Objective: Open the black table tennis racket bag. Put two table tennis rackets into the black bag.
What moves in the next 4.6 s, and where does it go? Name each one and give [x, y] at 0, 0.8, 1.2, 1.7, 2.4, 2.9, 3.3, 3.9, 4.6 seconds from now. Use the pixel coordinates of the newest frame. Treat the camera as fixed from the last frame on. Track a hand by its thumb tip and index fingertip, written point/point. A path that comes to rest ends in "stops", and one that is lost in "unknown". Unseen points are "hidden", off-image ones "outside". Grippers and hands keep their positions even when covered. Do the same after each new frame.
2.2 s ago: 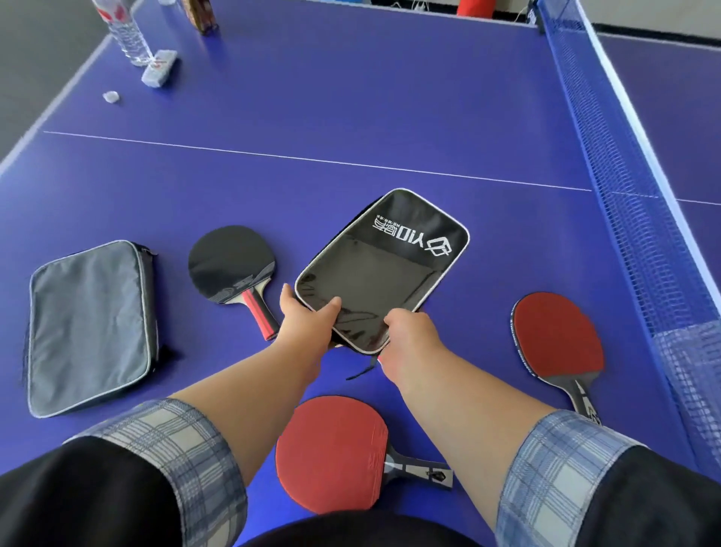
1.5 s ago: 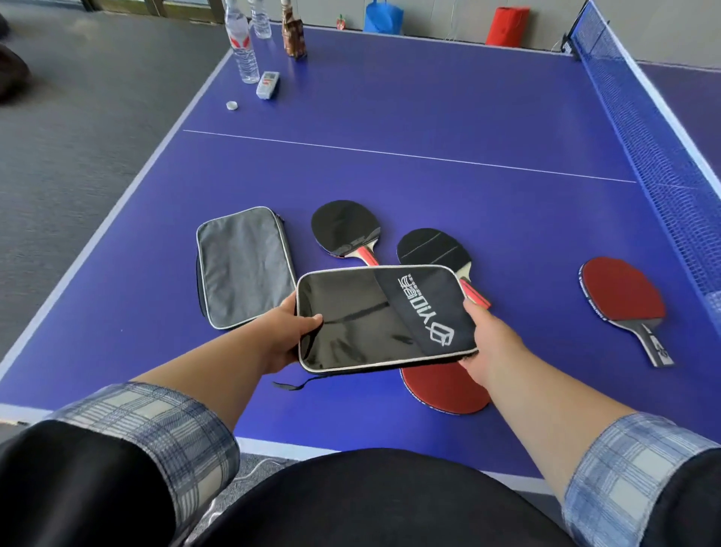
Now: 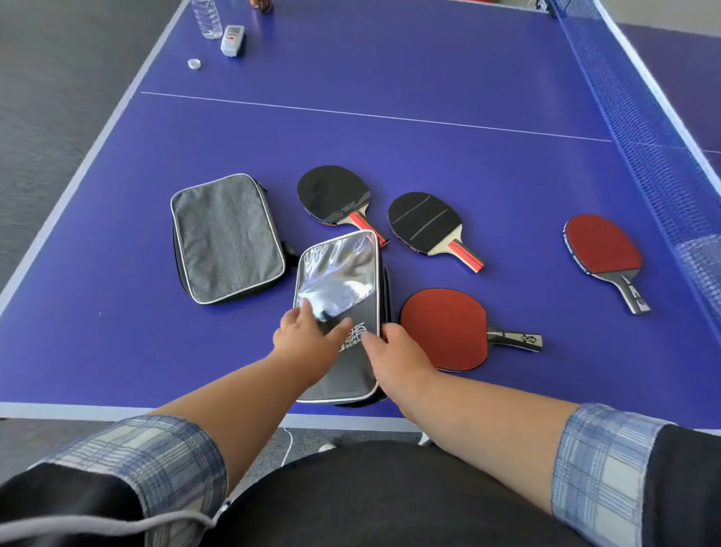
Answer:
black racket bag with clear window: [340, 316] [319, 316] [324, 327] [321, 285] stops
black racket with two pale stripes: [429, 226] [429, 226] [429, 226] [429, 226] [429, 221] [425, 219] [355, 280] [344, 306] [335, 292]
left hand: [346, 319]/[303, 299] [274, 388]/[291, 347] [312, 335]/[318, 314] [437, 283]/[422, 264] [426, 238]/[419, 240] [408, 233]/[401, 214] [329, 295]/[337, 279] [309, 326]/[304, 322] [519, 286]/[520, 279]
right hand: [370, 330]/[367, 341] [287, 382]/[286, 360] [399, 341]/[400, 319] [496, 303]/[493, 292] [455, 219]/[459, 203] [451, 221]/[456, 217] [392, 294]/[385, 279] [366, 328]/[381, 312] [602, 293]/[596, 282]

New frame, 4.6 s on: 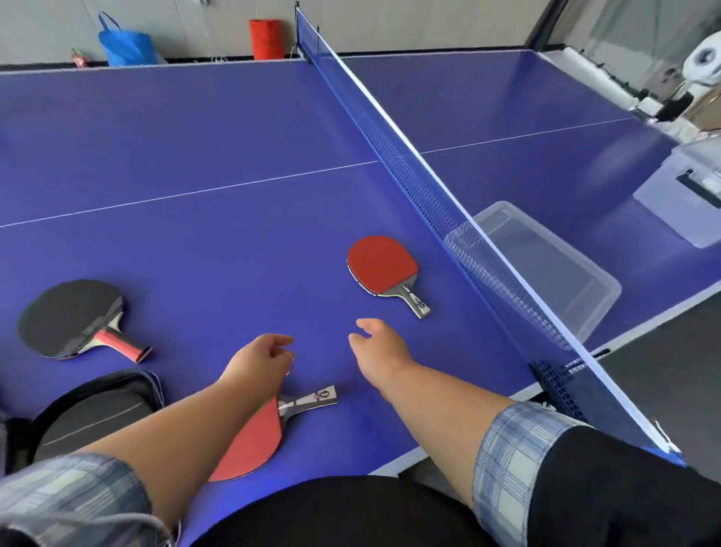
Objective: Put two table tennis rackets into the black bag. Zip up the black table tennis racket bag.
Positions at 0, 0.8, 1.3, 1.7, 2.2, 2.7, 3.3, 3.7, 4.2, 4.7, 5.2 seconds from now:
black racket bag with clear window: [79, 412] [79, 412] [79, 412] [79, 412] [79, 412] [79, 412] [79, 412] [79, 412] [79, 412] [70, 498] [113, 469]
red racket with gray handle: [384, 268] [388, 267] [361, 277] [259, 325] [98, 451] [99, 445] [90, 435] stops
left hand: [284, 355]/[290, 342] [380, 284]/[376, 285] [343, 290]/[337, 286] [233, 354]/[232, 346] [38, 491]/[33, 476] [40, 489]/[50, 476] [174, 453]/[161, 400] [210, 454]/[198, 406] outside outside [26, 452]/[47, 430]
right hand: [356, 333]/[358, 318] [408, 263]/[421, 251] [381, 275]/[384, 280] [279, 319]/[287, 315] [123, 454]/[147, 422] [126, 468]/[161, 420] [233, 438]/[253, 376] [285, 423]/[280, 375] [95, 507]/[82, 445] [56, 517]/[62, 444] [106, 405]/[87, 417]

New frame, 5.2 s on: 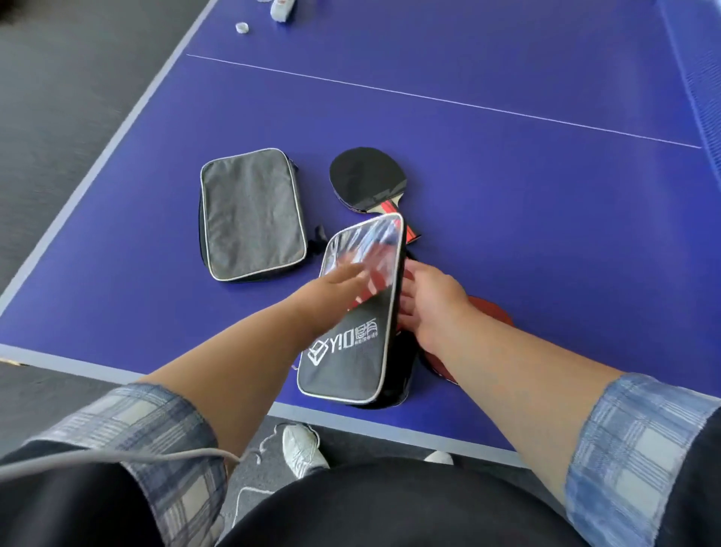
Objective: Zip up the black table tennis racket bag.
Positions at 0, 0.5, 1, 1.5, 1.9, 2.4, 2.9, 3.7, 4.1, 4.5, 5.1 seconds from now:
black racket bag with clear window: [355, 314] [369, 316] [368, 315] [369, 319] [372, 322] [374, 323] [377, 323] [378, 316] [374, 311] [374, 311] [371, 320]
left hand: [367, 270]/[368, 261] [386, 317]/[385, 282] [332, 297]/[339, 272] [310, 379]/[304, 347] [295, 370]/[296, 380] [336, 416]/[340, 418] [373, 409]/[376, 423] [377, 317]/[383, 282] [398, 309]/[397, 276] [398, 311]/[397, 277] [400, 320]/[399, 284]
right hand: [407, 266]/[386, 267] [411, 301]/[416, 272] [350, 304]/[334, 268] [338, 341]/[331, 290] [338, 340]/[331, 291] [334, 340]/[328, 290] [392, 365]/[405, 380] [388, 407]/[379, 418] [419, 388]/[430, 407] [439, 318]/[441, 332] [453, 263]/[454, 264]

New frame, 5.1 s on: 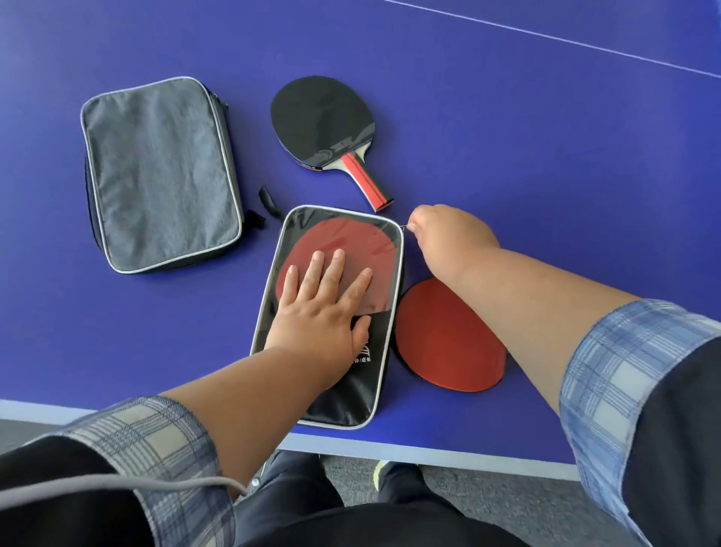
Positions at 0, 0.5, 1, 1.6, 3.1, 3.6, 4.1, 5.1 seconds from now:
black racket bag with clear window: [328, 316] [327, 324] [325, 322] [327, 324] [325, 325] [327, 335] [372, 297] outside
red racket with gray handle: [337, 265] [337, 265] [337, 265] [337, 265] [337, 265] [337, 265] [392, 222] outside
left hand: [366, 314]/[363, 266] [370, 314]/[368, 272] [361, 207]/[354, 220] [362, 220]/[375, 239] [248, 259]/[272, 242] [301, 324]/[282, 312] [338, 268]/[316, 201] outside/[713, 300]
right hand: [431, 235]/[433, 237] [391, 220]/[389, 201] [286, 319]/[303, 266] [289, 317]/[306, 260] [288, 314]/[307, 257] [361, 336]/[381, 316] [391, 302]/[450, 263] outside

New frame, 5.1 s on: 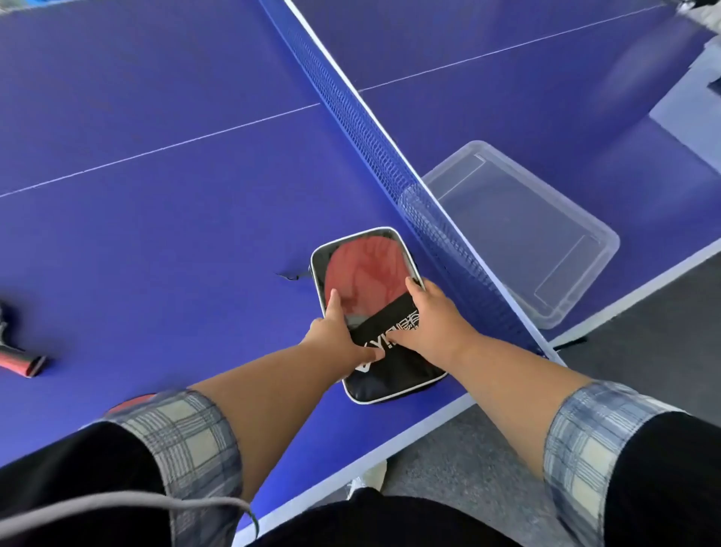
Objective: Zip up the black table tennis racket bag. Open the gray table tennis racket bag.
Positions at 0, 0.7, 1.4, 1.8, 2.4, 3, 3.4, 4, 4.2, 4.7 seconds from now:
black racket bag with clear window: [377, 316] [407, 295] stops
red racket with gray handle: [366, 276] [405, 266] stops
left hand: [381, 355]/[332, 287] [272, 356]/[235, 301] outside outside outside outside outside outside outside/[9, 505] outside
right hand: [385, 333]/[411, 276] [296, 319]/[311, 267] outside outside outside outside outside [33, 489]/[34, 428] [32, 515]/[34, 456] outside

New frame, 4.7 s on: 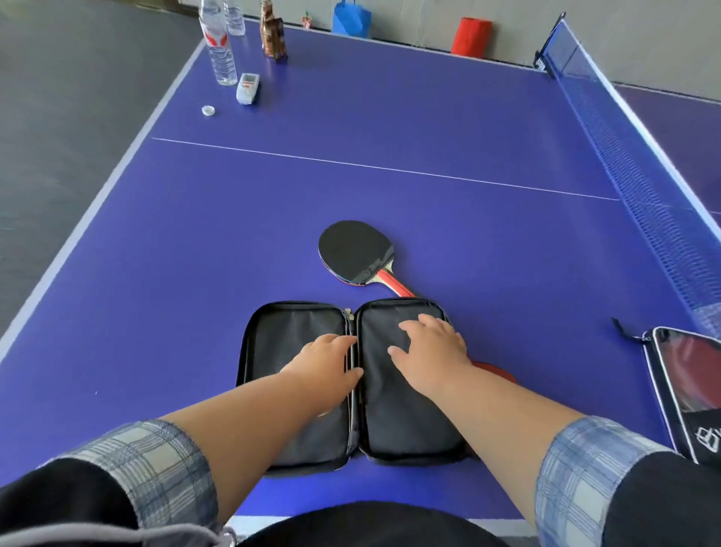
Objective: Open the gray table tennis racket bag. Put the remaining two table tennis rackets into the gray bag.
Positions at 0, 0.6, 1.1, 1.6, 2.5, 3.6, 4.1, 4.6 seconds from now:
black racket with red handle: [358, 255] [358, 253] [335, 233] [301, 312] [298, 353] [325, 357] stops
red racket with black and silver handle: [492, 376] [492, 376] [492, 376] [492, 376] [492, 376] [481, 405] [537, 391] [477, 362]
left hand: [359, 366]/[353, 333] [328, 268]/[309, 259] [319, 250]/[304, 249] [264, 320]/[254, 308] [260, 378]/[263, 371] [499, 434]/[501, 408] [519, 408]/[476, 378] [463, 362]/[433, 362]
right hand: [390, 346]/[401, 323] [388, 282]/[398, 279] [370, 262]/[375, 250] [302, 357]/[341, 311] [307, 399]/[347, 348] [536, 427]/[530, 405] [595, 415]/[591, 404] [526, 407]/[526, 402]

